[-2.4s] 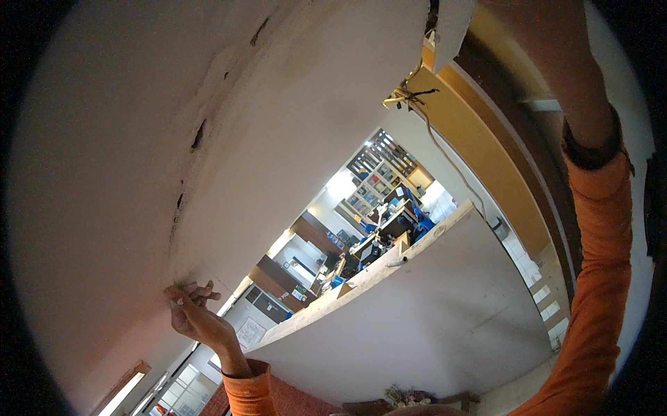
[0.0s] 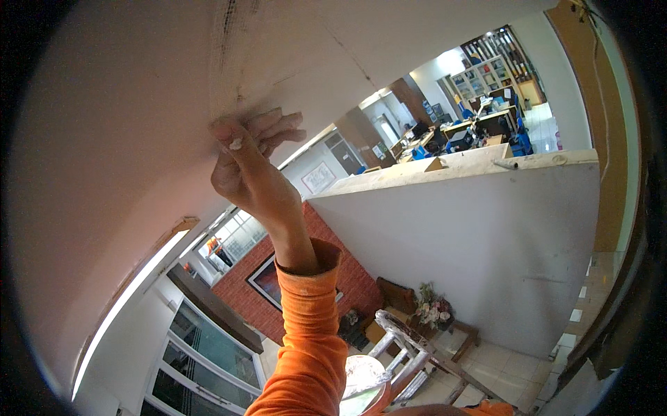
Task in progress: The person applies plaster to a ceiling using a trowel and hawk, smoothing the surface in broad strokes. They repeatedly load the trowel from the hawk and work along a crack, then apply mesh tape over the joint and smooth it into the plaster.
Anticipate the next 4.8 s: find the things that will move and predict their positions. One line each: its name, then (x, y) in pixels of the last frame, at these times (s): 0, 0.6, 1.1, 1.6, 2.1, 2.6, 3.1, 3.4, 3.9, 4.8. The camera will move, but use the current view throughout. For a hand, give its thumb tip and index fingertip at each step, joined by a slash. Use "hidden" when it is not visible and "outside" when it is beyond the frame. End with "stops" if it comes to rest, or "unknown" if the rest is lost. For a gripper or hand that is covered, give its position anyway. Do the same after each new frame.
left hand: (223, 136)/(263, 116) (245, 132)/(296, 125) unknown

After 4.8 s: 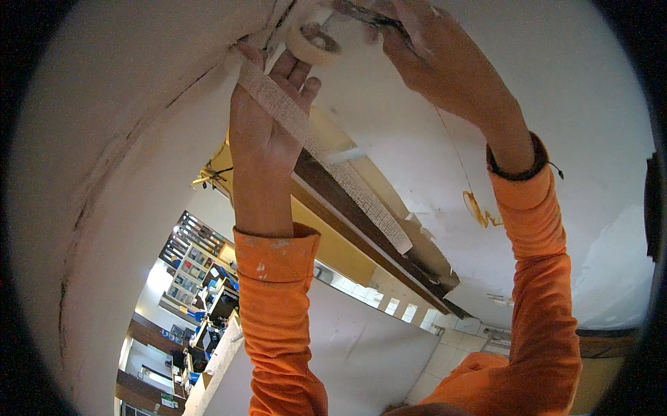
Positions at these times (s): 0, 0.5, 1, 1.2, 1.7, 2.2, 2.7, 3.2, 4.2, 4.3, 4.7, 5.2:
roll of mesh tape: (313, 43) (313, 48) (316, 49) (314, 52) (316, 70) (307, 114) (329, 135) (327, 234) outside (253, 415) outside outside
small metal scissors: (373, 19) (286, 17) (279, 27) (274, 34) (280, 29) (275, 54) (270, 82) (266, 112) (340, 297) (345, 308) (300, 320) (251, 289)
loose strip of mesh tape: (325, 158) (317, 147) (330, 153) (324, 151) (324, 136) (341, 216) (363, 218) (356, 317) outside outside outside outside
left hand: (238, 53)/(268, 32) (241, 48)/(273, 27) (243, 46)/(275, 22) (246, 47)/(271, 27) (260, 57)/(283, 44) (228, 86)/(277, 73) (278, 107)/(292, 111) (275, 208)/(302, 210) outside/(294, 409) (230, 399)/(239, 400) outside/(215, 412) outside
right hand: (384, 41)/(369, 9) (331, 28)/(322, 11) (318, 43)/(300, 16) (306, 42)/(286, 12) (300, 38)/(294, 13) (300, 39)/(274, 13) (308, 34)/(282, 6) (290, 148)/(305, 127) (343, 284)/(337, 281) (347, 307)/(342, 304) (301, 321)/(300, 318) (254, 298)/(254, 297)

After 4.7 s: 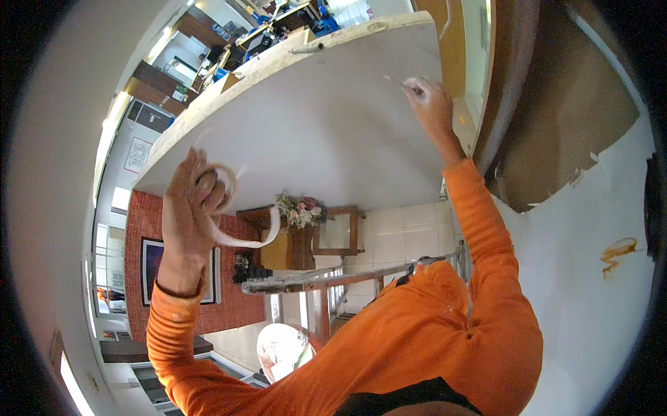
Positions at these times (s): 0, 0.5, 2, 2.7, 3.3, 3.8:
roll of mesh tape: (213, 188) (210, 217) (300, 79) hidden hidden (229, 35)
small metal scissors: (409, 86) (362, 11) (359, 22) stops
loose strip of mesh tape: (245, 243) (234, 256) (375, 172) (403, 167) (427, 162) (407, 179)
left hand: (185, 164)/(204, 155) (182, 194)/(196, 198) (310, 78)/(309, 70) (291, 55)/(285, 55) (303, 57)/(309, 43) (299, 144)/(315, 84)
right hand: (407, 88)/(408, 84) (358, 22)/(358, 21) (440, 133)/(432, 132) (493, 223)/(491, 225) (418, 152)/(420, 151) (314, 115)/(324, 115)

